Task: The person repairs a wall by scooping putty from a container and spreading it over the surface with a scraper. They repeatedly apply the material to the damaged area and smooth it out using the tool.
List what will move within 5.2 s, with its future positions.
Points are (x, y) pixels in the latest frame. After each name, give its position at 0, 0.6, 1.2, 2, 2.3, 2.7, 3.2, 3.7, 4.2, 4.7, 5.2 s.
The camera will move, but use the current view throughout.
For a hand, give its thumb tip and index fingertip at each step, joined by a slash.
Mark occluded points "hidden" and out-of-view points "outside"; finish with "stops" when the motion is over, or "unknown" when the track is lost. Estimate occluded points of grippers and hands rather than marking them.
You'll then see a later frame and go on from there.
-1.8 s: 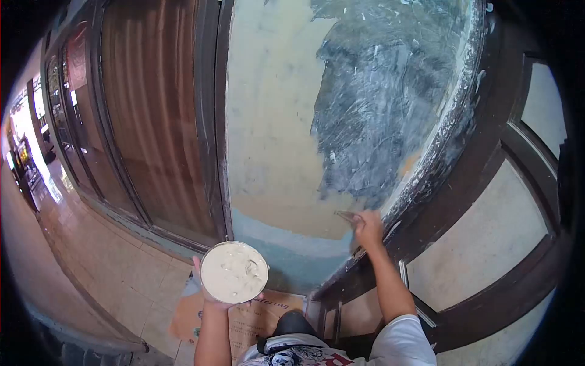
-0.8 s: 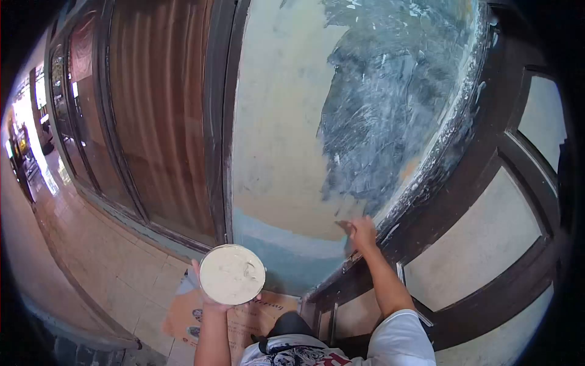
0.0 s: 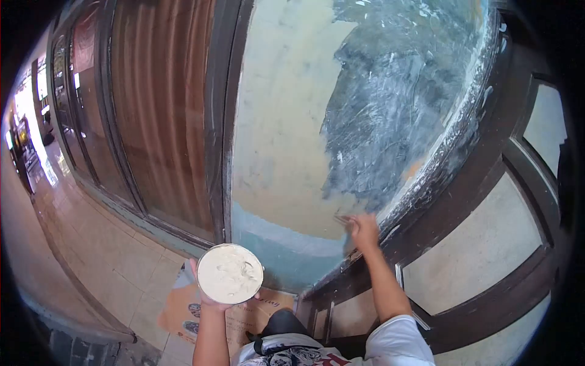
round container of cream putty: (230, 274) (266, 262) (273, 258) (276, 265) (260, 254) (291, 236) (300, 232) (297, 233) (300, 235) (289, 244) (278, 252)
red putty scraper: (346, 221) (318, 230) (308, 244) (312, 258) (320, 250) (337, 230) (340, 227) (334, 227) (333, 228) (331, 231) (352, 212)
left hand: (190, 258)/(236, 250) (229, 240)/(278, 239) (241, 233)/(280, 234) (246, 234)/(279, 239) (236, 221)/(276, 232) (260, 204)/(306, 218) (270, 200)/(316, 214) (269, 201)/(314, 217) (274, 204)/(315, 220) unknown
right hand: (354, 223)/(353, 220) (316, 212)/(310, 207) (308, 228)/(299, 227) (312, 243)/(305, 241) (332, 246)/(329, 243) (347, 243)/(345, 232) (347, 245)/(337, 233) (338, 245)/(329, 234) (338, 245)/(330, 235) (336, 249)/(328, 238) (360, 218)/(360, 213)

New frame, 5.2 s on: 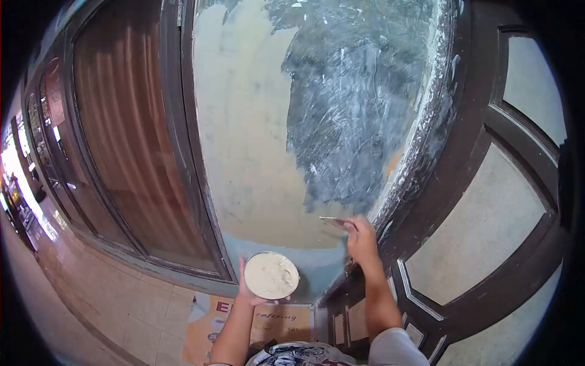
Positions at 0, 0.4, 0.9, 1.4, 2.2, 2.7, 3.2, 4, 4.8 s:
round container of cream putty: (271, 275) (242, 285) (233, 287) (233, 288) (231, 288) (231, 289) (232, 290) (233, 292) (235, 294)
red putty scraper: (336, 222) (321, 205) (316, 200) (323, 185) (317, 203) (325, 184) (320, 198) (318, 205) (328, 182)
left hand: (239, 256)/(280, 257) (205, 271)/(248, 265) (197, 275)/(237, 265) (196, 277)/(234, 266) (195, 278)/(233, 268) (195, 279)/(233, 267) (194, 281)/(233, 269) (197, 283)/(234, 271) (198, 285)/(241, 276)
right hand: (346, 226)/(345, 221) (322, 202)/(331, 193) (317, 197)/(325, 187) (324, 183)/(332, 174) (321, 196)/(330, 189) (325, 180)/(335, 175) (320, 194)/(328, 186) (315, 208)/(322, 202) (329, 176)/(338, 174)

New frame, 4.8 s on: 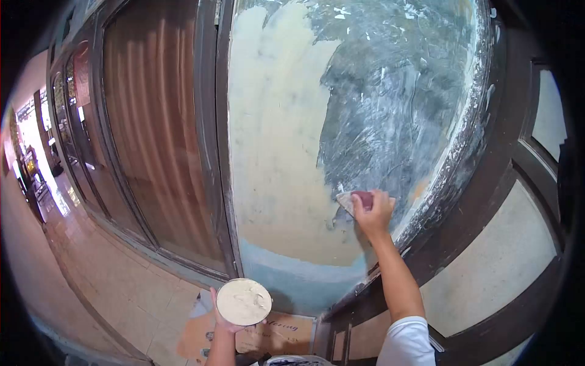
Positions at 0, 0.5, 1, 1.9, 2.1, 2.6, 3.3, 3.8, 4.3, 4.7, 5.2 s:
round container of cream putty: (244, 302) (244, 304) (245, 303) (257, 298) (275, 286) (272, 290) (246, 290) (245, 290) (246, 296) (259, 300) (270, 302)
red putty scraper: (354, 202) (338, 226) (352, 202) (353, 199) (314, 264) (322, 281) (319, 283) (296, 287) (291, 290) (300, 296) (309, 295)
left hand: (208, 288)/(253, 285) (209, 289)/(251, 285) (209, 289)/(251, 285) (224, 280)/(263, 276) (241, 265)/(281, 264) (243, 265)/(281, 269) (210, 264)/(260, 271) (208, 262)/(262, 271) (208, 267)/(261, 274) (224, 269)/(277, 279) (236, 272)/(286, 281)
right hand: (355, 196)/(364, 195) (333, 228)/(341, 222) (351, 197)/(361, 196) (351, 191)/(363, 185) (305, 253)/(304, 250) (317, 269)/(310, 271) (324, 282)/(328, 277) (307, 304)/(295, 296) (302, 308)/(287, 302) (309, 312)/(296, 306) (324, 309)/(317, 302)

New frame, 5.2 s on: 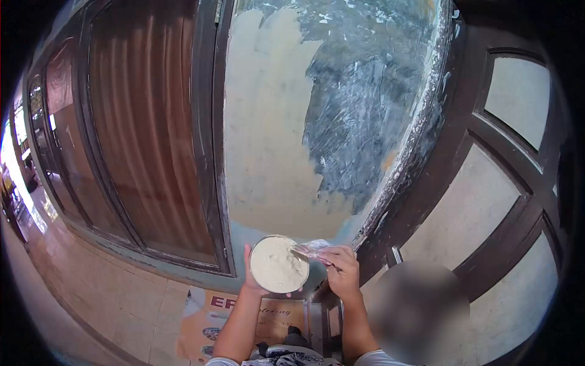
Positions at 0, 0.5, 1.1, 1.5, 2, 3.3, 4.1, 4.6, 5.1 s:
round container of cream putty: (279, 264) (256, 264) (261, 246) (251, 259) (247, 264) (239, 267) (239, 265) (243, 260) (243, 258)
red putty scraper: (313, 251) (336, 212) (330, 190) (334, 186) (329, 193) (321, 209) (331, 203) (353, 181) (322, 207)
left hand: (243, 242)/(290, 243) (218, 252)/(258, 241) (225, 240)/(262, 225) (216, 254)/(250, 235) (210, 257)/(246, 243) (202, 263)/(233, 244) (202, 260)/(236, 244) (210, 251)/(248, 242) (209, 247)/(244, 238)
right hand: (328, 262)/(321, 255) (342, 209)/(348, 201) (329, 190)/(336, 183) (334, 184)/(341, 178) (326, 198)/(334, 189) (321, 209)/(330, 200) (328, 204)/(336, 196) (356, 177)/(364, 178) (327, 198)/(336, 192)

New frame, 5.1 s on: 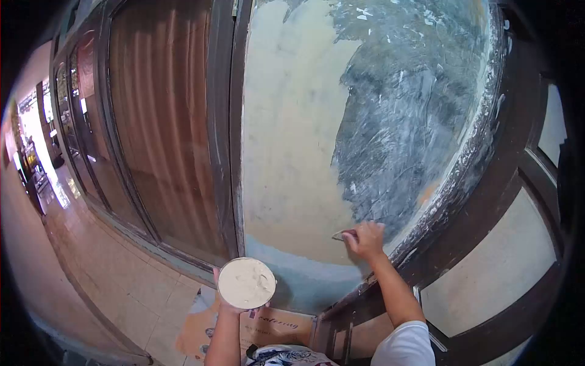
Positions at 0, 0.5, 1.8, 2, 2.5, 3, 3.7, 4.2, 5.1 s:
round container of cream putty: (247, 284) (249, 282) (253, 285) (265, 287) (264, 297) (263, 285) (266, 288) (267, 295) (260, 292)
red putty scraper: (346, 236) (365, 211) (388, 194) (331, 245) (314, 280) (312, 269) (305, 275) (304, 279) (366, 233)
left hand: (213, 266)/(251, 264) (214, 265)/(253, 261) (218, 268)/(255, 263) (231, 270)/(269, 264) (228, 275)/(267, 273) (225, 257)/(279, 264) (230, 259)/(284, 269) (231, 267)/(282, 276) (220, 277)/(266, 270)
right hand: (353, 227)/(364, 222) (355, 212)/(365, 206) (383, 187)/(393, 188) (328, 230)/(327, 227) (316, 272)/(314, 267) (320, 287)/(309, 279) (311, 292)/(300, 290) (313, 294)/(306, 288) (372, 232)/(374, 228)

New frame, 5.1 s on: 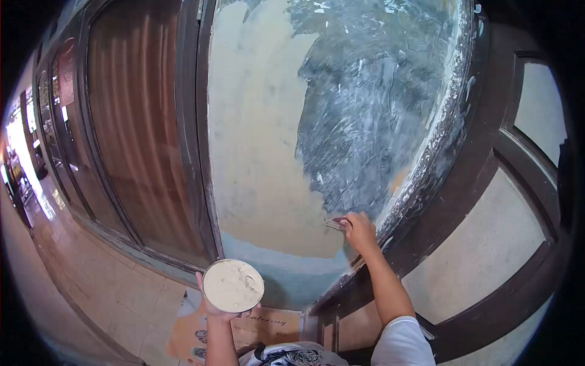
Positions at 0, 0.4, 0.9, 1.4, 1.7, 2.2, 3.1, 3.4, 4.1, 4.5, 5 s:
round container of cream putty: (233, 285) (245, 285) stops
red putty scraper: (338, 223) (339, 220) (341, 222) (339, 216) (342, 216) (330, 238) (346, 215) (342, 218) (346, 228) (356, 218) (357, 218)
left hand: (194, 272)/(238, 264) (208, 272)/(250, 265) (210, 270)/(250, 264) (206, 270)/(247, 262) (206, 269)/(247, 262) (209, 269)/(251, 264) unknown
right hand: (344, 222)/(346, 218) (348, 218)/(350, 217) (344, 221)/(346, 219) (349, 220)/(352, 218) (348, 217)/(352, 215) (339, 237)/(341, 236) (341, 216)/(350, 213) (338, 222)/(346, 218) (345, 229)/(353, 224) (354, 217)/(362, 213) (358, 216)/(368, 211)

